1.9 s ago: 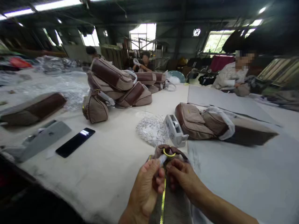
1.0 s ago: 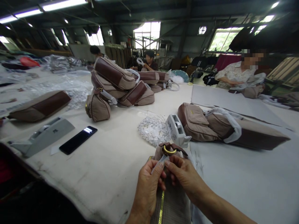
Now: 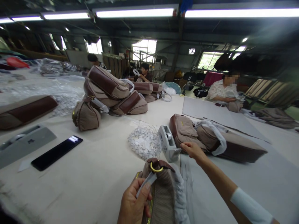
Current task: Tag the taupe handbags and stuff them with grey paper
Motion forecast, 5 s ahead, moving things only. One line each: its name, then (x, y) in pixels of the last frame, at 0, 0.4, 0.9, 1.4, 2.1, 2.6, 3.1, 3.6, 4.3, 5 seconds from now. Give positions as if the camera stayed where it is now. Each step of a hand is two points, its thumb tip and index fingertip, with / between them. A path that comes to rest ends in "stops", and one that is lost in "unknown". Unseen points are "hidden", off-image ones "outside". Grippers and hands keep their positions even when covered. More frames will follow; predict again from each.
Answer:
taupe handbag: (161, 196) (161, 193) (161, 195) (161, 198) (146, 211) (136, 206) (142, 203) (147, 215) (150, 222) (147, 220)
white zipper-pull paper sleeve: (147, 183) (148, 181) (147, 182) (146, 181) (147, 176) (145, 179) (142, 185) (143, 182) (141, 186) (139, 191)
left hand: (151, 180)/(148, 190) (150, 180)/(149, 189) (150, 180)/(149, 188) (150, 182)/(147, 187) (144, 184)/(145, 193) (140, 187)/(146, 188) (141, 183)/(145, 182) (139, 184)/(143, 187) (142, 188)/(141, 194) (139, 188)/(140, 196)
right hand: (182, 145)/(182, 148) (177, 145)/(180, 148) (178, 144)/(181, 146) (178, 159)/(182, 163) (139, 188)/(153, 192) (139, 171)/(153, 177) (139, 174)/(151, 175) (147, 192)/(153, 182) (141, 187)/(143, 186) (150, 183)/(147, 182)

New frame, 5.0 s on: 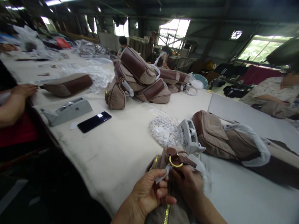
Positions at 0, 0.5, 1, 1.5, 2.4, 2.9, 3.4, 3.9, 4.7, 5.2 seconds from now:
taupe handbag: (171, 199) (168, 192) (174, 192) (175, 197) (172, 199) (178, 213) (188, 195) (178, 173) (173, 190) (167, 193)
white zipper-pull paper sleeve: (164, 173) (167, 171) (167, 174) (166, 170) (175, 169) hidden hidden hidden hidden hidden
white zipper-pull paper sleeve: hidden hidden hidden hidden hidden hidden hidden hidden (179, 160) (159, 157)
left hand: (164, 171)/(167, 178) (170, 170)/(169, 178) (165, 175)/(167, 180) (170, 171)/(168, 177) (159, 169)/(165, 162) (165, 162)/(167, 156) (188, 175)/(190, 174) (171, 167)/(177, 164) (180, 160)/(178, 165) (158, 151)/(155, 156)
right hand: (174, 170)/(170, 168) (173, 166)/(165, 152) (176, 170)/(166, 168) (173, 167)/(173, 172) (197, 179)/(188, 173) unknown

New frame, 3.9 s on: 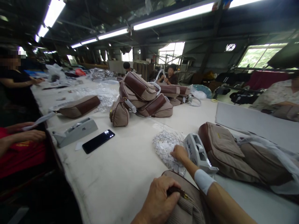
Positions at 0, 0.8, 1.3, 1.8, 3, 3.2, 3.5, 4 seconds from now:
taupe handbag: (185, 205) outside outside stops
white zipper-pull paper sleeve: hidden (184, 187) (161, 183) (166, 183) (178, 181) (177, 179) (176, 179) (173, 180)
left hand: (177, 197)/(183, 192) (186, 188)/(185, 194) (159, 175)/(157, 181) (162, 178)/(160, 182) (178, 180)/(176, 183) (181, 185)/(178, 186) (177, 181)/(177, 183) (173, 182)/(176, 181)
right hand: (171, 152)/(174, 152) (192, 199)/(188, 190) (183, 192)/(180, 191) (181, 189)/(178, 191) (186, 188)/(182, 188) (185, 186)/(183, 189) (183, 186)/(181, 187) (178, 182)/(176, 186)

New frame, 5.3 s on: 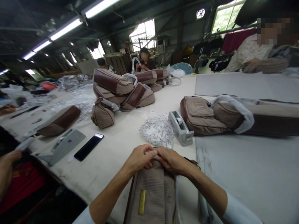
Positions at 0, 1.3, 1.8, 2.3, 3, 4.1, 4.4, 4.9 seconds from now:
left hand: (155, 154)/(155, 154) (154, 156)/(152, 160) (154, 155)/(151, 160) (153, 156)/(152, 160) (152, 163)/(156, 160) (152, 163)/(155, 164) (151, 161)/(153, 162) (148, 153)/(149, 153)
right hand: (157, 158)/(159, 160) (191, 129)/(196, 129) (194, 138)/(197, 139) (189, 144)/(194, 148) (158, 152)/(163, 151) (159, 159)/(163, 160) (160, 163)/(160, 160) (150, 160)/(156, 154)

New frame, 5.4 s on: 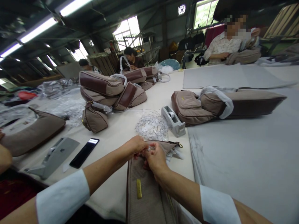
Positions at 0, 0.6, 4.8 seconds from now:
right hand: (145, 150)/(149, 146) (149, 155)/(150, 143) (247, 90)/(249, 88)

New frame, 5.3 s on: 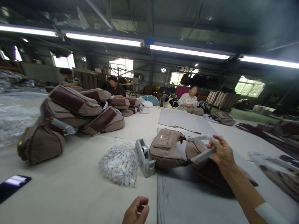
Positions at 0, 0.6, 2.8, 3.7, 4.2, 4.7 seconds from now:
taupe handbag: (169, 149) (171, 165) outside outside outside outside
white zipper-pull paper sleeve: hidden hidden (105, 180) outside (119, 154) (103, 173)
right hand: (210, 139)/(214, 137) (161, 121)/(160, 103) (103, 183)/(104, 185) outside (119, 156)/(118, 153) unknown

